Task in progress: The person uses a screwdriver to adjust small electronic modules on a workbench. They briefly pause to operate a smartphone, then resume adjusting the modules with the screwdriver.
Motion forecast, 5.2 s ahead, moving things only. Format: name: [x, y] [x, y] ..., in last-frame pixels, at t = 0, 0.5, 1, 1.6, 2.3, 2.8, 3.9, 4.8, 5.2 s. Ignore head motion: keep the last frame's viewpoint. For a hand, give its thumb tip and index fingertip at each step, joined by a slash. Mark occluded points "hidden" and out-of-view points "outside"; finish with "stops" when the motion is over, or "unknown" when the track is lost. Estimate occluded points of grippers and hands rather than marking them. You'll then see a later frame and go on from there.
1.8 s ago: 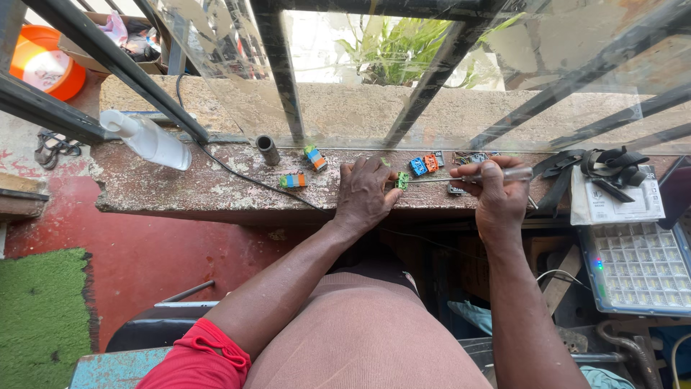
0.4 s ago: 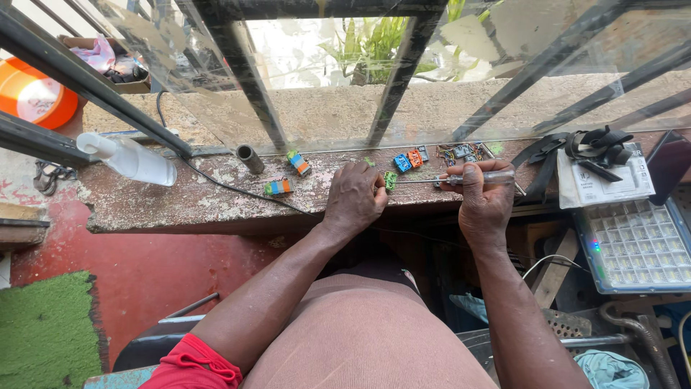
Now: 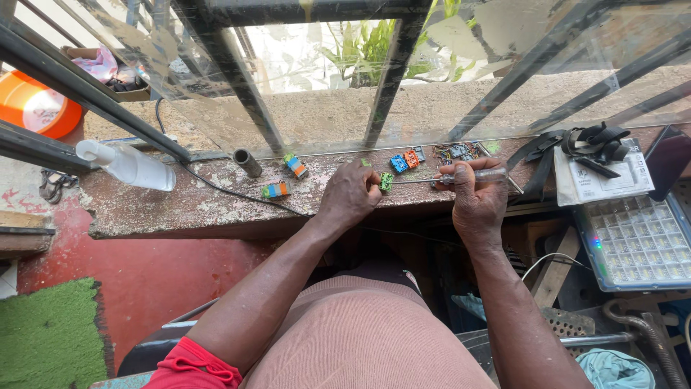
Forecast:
clear-handled screwdriver: [451, 178] [451, 178] [448, 173] [438, 157] [434, 157] [423, 151] [419, 142] [420, 152] [407, 173]
left hand: [376, 190]/[372, 189] [378, 189]/[372, 194] [375, 184]/[372, 183] [373, 188]/[369, 189] [371, 185]/[368, 188] [377, 192]/[374, 178] [372, 188]/[369, 191] [390, 198]/[389, 171] [388, 195]/[383, 166]
right hand: [461, 167]/[469, 164] [459, 166]/[466, 162] [459, 160]/[467, 157] [435, 143]/[446, 142] [431, 143]/[443, 141] [414, 143]/[426, 139] [410, 128]/[421, 123] [407, 140]/[416, 135] [389, 172]/[400, 158]

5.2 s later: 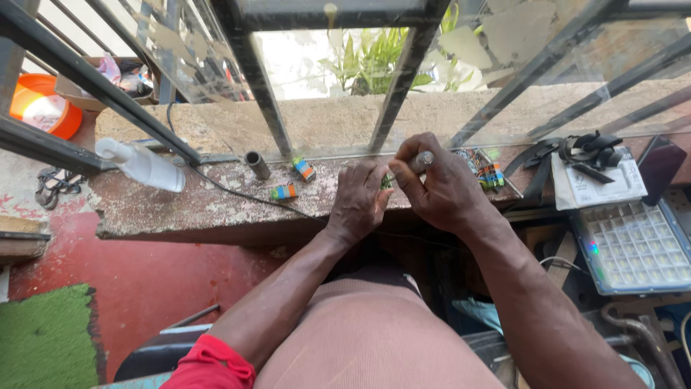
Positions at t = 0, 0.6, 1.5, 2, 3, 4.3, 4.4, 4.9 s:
clear-handled screwdriver: [411, 168] [416, 156] [414, 151] [420, 153] [429, 152] [402, 154] [399, 151] [394, 145]
left hand: [391, 192]/[387, 164] [376, 198]/[373, 170] [372, 189]/[369, 192] [364, 193]/[362, 189] [368, 190]/[370, 179] [400, 164]/[389, 114] [407, 162]/[398, 117] [403, 152]/[402, 141]
right hand: [394, 166]/[405, 154] [410, 146]/[420, 142] [408, 141]/[418, 137] [413, 143]/[421, 139] [425, 141]/[431, 138] [387, 161]/[400, 121] [390, 160]/[410, 108] [398, 200]/[401, 196]

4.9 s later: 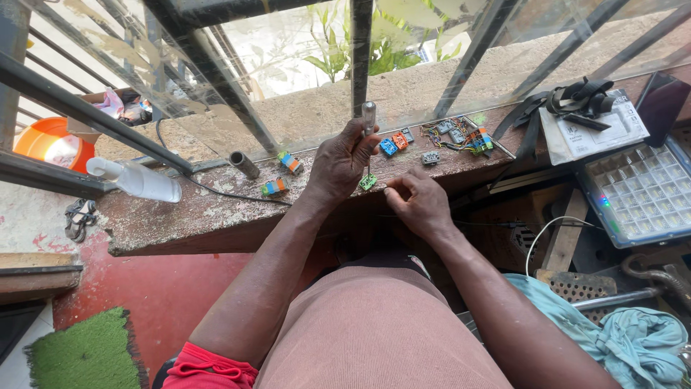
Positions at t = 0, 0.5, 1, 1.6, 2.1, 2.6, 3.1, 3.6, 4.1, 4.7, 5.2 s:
clear-handled screwdriver: [368, 137] [365, 139] [364, 139] [346, 143] [341, 155] [339, 156] [343, 151] [329, 157] [333, 161] [402, 156] [427, 170]
small green module: [367, 182] [367, 181] [366, 180] [377, 189] [401, 186] [395, 187] [375, 187] [370, 187] [370, 186] hidden hidden
left hand: [377, 143]/[377, 132] [375, 144]/[373, 132] [372, 145]/[371, 130] [348, 140]/[350, 134] [334, 148]/[336, 141] [336, 152]/[337, 143] [355, 159]/[350, 139] [341, 160]/[336, 148] [347, 165]/[342, 150] [399, 161]/[399, 156] [364, 193]/[374, 181]
right hand: [387, 191]/[391, 186] [374, 185]/[380, 186] [380, 184]/[386, 183] [375, 201]/[385, 181] [398, 195]/[404, 173] [392, 200]/[399, 174] [366, 198]/[377, 172] [372, 197]/[371, 180] [382, 187]/[382, 176] [411, 177]/[404, 170] [423, 184]/[423, 191]

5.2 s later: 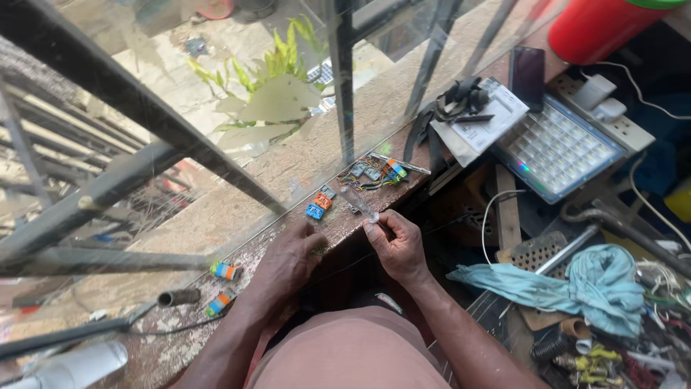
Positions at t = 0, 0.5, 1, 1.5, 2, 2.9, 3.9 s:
clear-handled screwdriver: [364, 210] [412, 229] [387, 228] [373, 217] [360, 218] [354, 221] [323, 281]
small green module: hidden [322, 230] [314, 244] [311, 251] [308, 253] [307, 258] [297, 248]
left hand: [323, 256]/[326, 241] [313, 238]/[330, 222] [312, 255]/[315, 237] [306, 266]/[313, 239] [305, 268]/[310, 243] [297, 268]/[310, 252] [276, 237]/[298, 229]
right hand: [366, 224]/[371, 228] [391, 233]/[387, 227] [366, 229]/[365, 224] [348, 228]/[349, 221] [334, 233]/[336, 227] [330, 232]/[324, 220] [295, 285]/[294, 271]

